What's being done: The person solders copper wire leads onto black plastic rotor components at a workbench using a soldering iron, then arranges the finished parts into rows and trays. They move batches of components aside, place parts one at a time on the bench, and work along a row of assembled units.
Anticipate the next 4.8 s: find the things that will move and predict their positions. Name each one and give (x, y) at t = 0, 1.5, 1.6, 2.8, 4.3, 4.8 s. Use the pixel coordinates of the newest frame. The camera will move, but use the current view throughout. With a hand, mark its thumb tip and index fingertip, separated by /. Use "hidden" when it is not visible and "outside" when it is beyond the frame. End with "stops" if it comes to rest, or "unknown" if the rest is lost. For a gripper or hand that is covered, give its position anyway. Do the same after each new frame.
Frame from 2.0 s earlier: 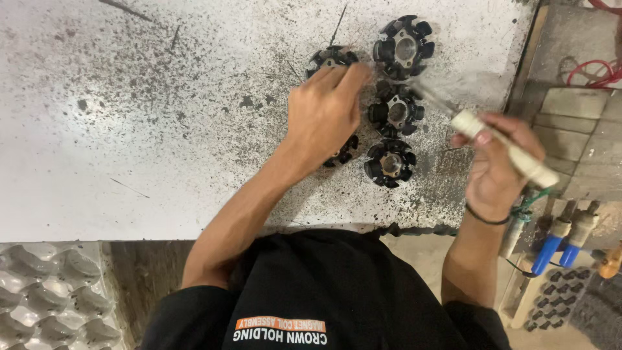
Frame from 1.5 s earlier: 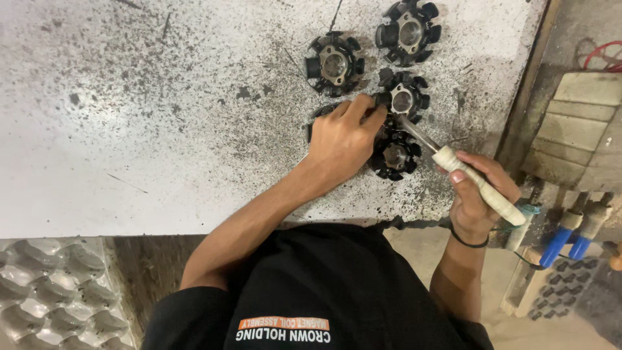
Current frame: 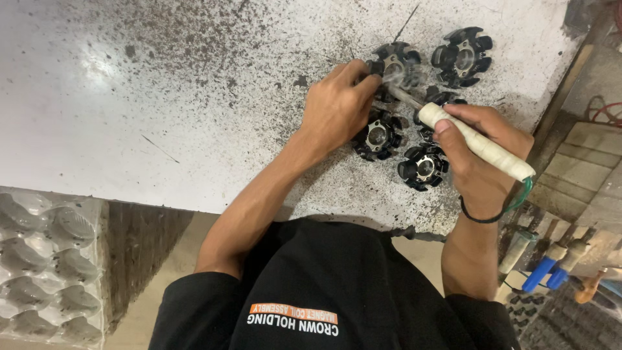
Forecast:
soldering iron with white taped handle: (457, 131) (439, 206) (428, 199) (413, 191) (420, 191) (436, 132)
left hand: (371, 83)/(375, 77) (341, 147)/(355, 142) (341, 148)/(354, 138) (343, 147)/(354, 137) (351, 137)/(359, 128) (367, 62)/(396, 50)
right hand: (442, 119)/(447, 109) (446, 206)/(438, 187) (438, 205)/(432, 185) (420, 201)/(420, 182) (430, 204)/(433, 185) (439, 139)/(442, 122)

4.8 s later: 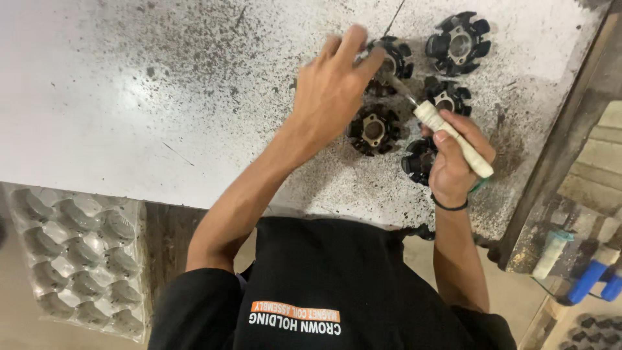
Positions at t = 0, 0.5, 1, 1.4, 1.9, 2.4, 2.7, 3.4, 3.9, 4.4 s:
soldering iron with white taped handle: (440, 126) (433, 121) (427, 117) (434, 121) (450, 125) (458, 221) (456, 220) (464, 211) (467, 213) (507, 207)
left hand: (356, 61)/(382, 46) (356, 72)/(369, 61) (351, 69)/(363, 60) (343, 68)/(359, 62) (354, 63)/(367, 54) (400, 161)/(416, 153) (390, 176)/(400, 166) (393, 171)/(401, 164) (394, 175)/(406, 164) (387, 175)/(407, 165)
right hand: (444, 133)/(446, 115) (438, 127)/(438, 110) (430, 119)/(433, 101) (431, 123)/(435, 106) (457, 133)/(462, 115) (459, 232)/(465, 217) (456, 228)/(461, 213) (470, 220)/(470, 206) (471, 226)/(475, 207) (506, 217)/(507, 201)

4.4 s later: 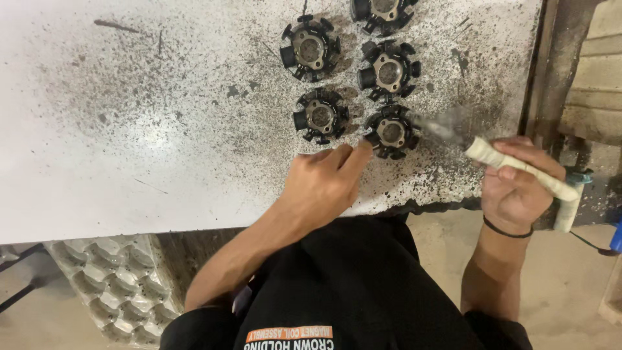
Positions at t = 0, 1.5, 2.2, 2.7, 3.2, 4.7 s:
soldering iron with white taped handle: (501, 161) (448, 129) (500, 109) (445, 59) (447, 60) (452, 53)
left hand: (349, 159)/(365, 144) (360, 91)/(369, 82) (358, 89)/(372, 74) (348, 14)/outside (357, 18)/(362, 8) (360, 13)/(361, 8)
right hand: (502, 172)/(498, 154) (458, 143)/(456, 119) (508, 121)/(510, 102) (453, 66)/(453, 45) (454, 70)/(456, 47) (465, 60)/(460, 39)

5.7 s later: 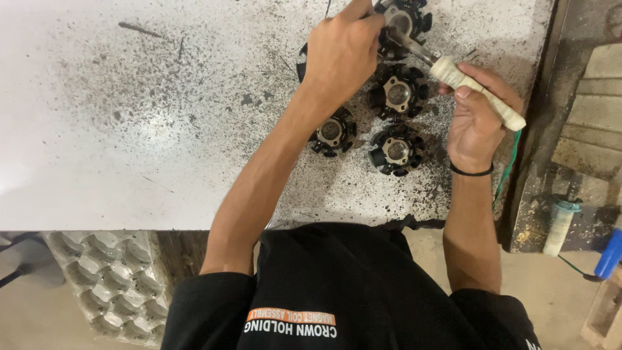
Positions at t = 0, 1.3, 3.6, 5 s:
soldering iron with white taped handle: (457, 80) (610, 217) hidden (585, 214)
red test lead with white probe: outside outside hidden (438, 124)
left hand: (372, 33)/(377, 27) (239, 91)/(244, 84) (285, 86)/(274, 64) (262, 88)/(264, 84)
right hand: (467, 89)/(468, 68) (580, 226)/(564, 199) outside (409, 136)/(414, 126)

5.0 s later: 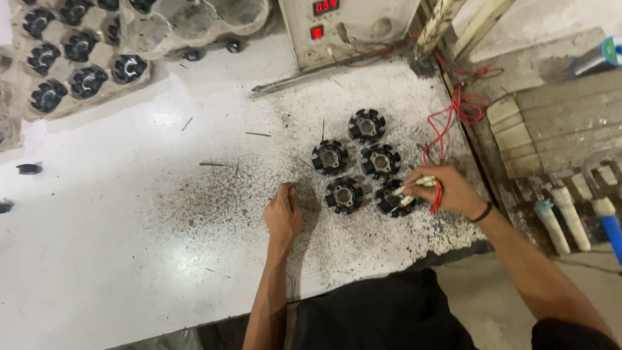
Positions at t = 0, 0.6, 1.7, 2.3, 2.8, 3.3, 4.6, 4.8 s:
black rotor with metal hub: (329, 157) (329, 157) (329, 157) (329, 157) (329, 157) (329, 157) (344, 201) (345, 200)
red test lead with white probe: (424, 182) (409, 151) (355, 151) (368, 194) (455, 92) stops
thin dark wire lead: (293, 194) (291, 195) (286, 195) (286, 193) (293, 200) (238, 268) (221, 240) (221, 240)
left hand: (291, 189)/(292, 187) (294, 189)/(290, 190) (284, 191)/(287, 188) (283, 190)/(285, 184) (298, 190)/(308, 185) (216, 318)/(215, 317) (234, 285)/(167, 310) (319, 242)/(276, 213)
right hand: (406, 194)/(407, 187) (392, 159)/(394, 151) (339, 159)/(343, 151) (353, 201)/(357, 193) (413, 162)/(396, 145) (271, 208)/(273, 207) (341, 214)/(333, 170) (354, 157)/(356, 117)

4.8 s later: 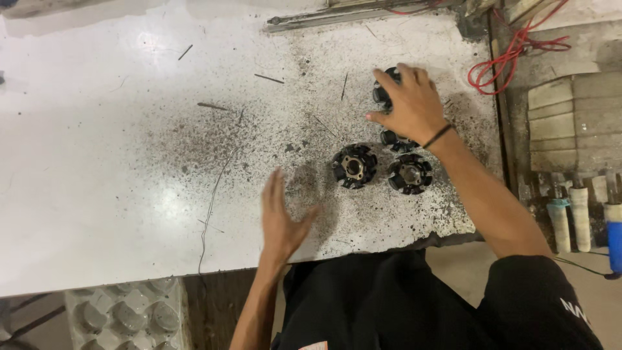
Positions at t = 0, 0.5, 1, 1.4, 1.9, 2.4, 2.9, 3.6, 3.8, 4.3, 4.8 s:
black rotor with metal hub: (354, 166) (355, 165) (360, 165) (337, 165) (338, 164) (339, 161) (299, 128) outside outside outside outside
black rotor with metal hub: (394, 88) (398, 70) (406, 129) (403, 129) (403, 129) (403, 129) (399, 124) (389, 114) (355, 68) outside outside
black rotor with metal hub: (397, 138) (397, 138) (397, 138) (397, 138) (397, 138) (397, 138) (391, 130) (380, 118) (344, 76) outside outside
black rotor with metal hub: (352, 173) (357, 170) (360, 166) (340, 167) (338, 167) (339, 167) (297, 134) outside stops
black rotor with metal hub: (410, 174) (410, 174) (410, 174) (411, 173) (369, 209) (429, 125) (402, 117) (388, 101) (354, 51) outside outside
left hand: (319, 206)/(278, 170) (369, 185)/(350, 135) (375, 185)/(361, 138) (355, 180)/(331, 139) (354, 178)/(333, 139) (355, 180)/(336, 141) (320, 141)/(283, 104) outside outside (152, 73)/(125, 54) (141, 84)/(114, 76)
right hand: (369, 121)/(380, 76) (374, 102)/(395, 75) (392, 153)/(409, 134) (394, 207)/(420, 176) (361, 235)/(370, 194) (404, 158)/(423, 137) (390, 150)/(404, 123) (378, 140)/(391, 113) (346, 97)/(355, 66) outside outside

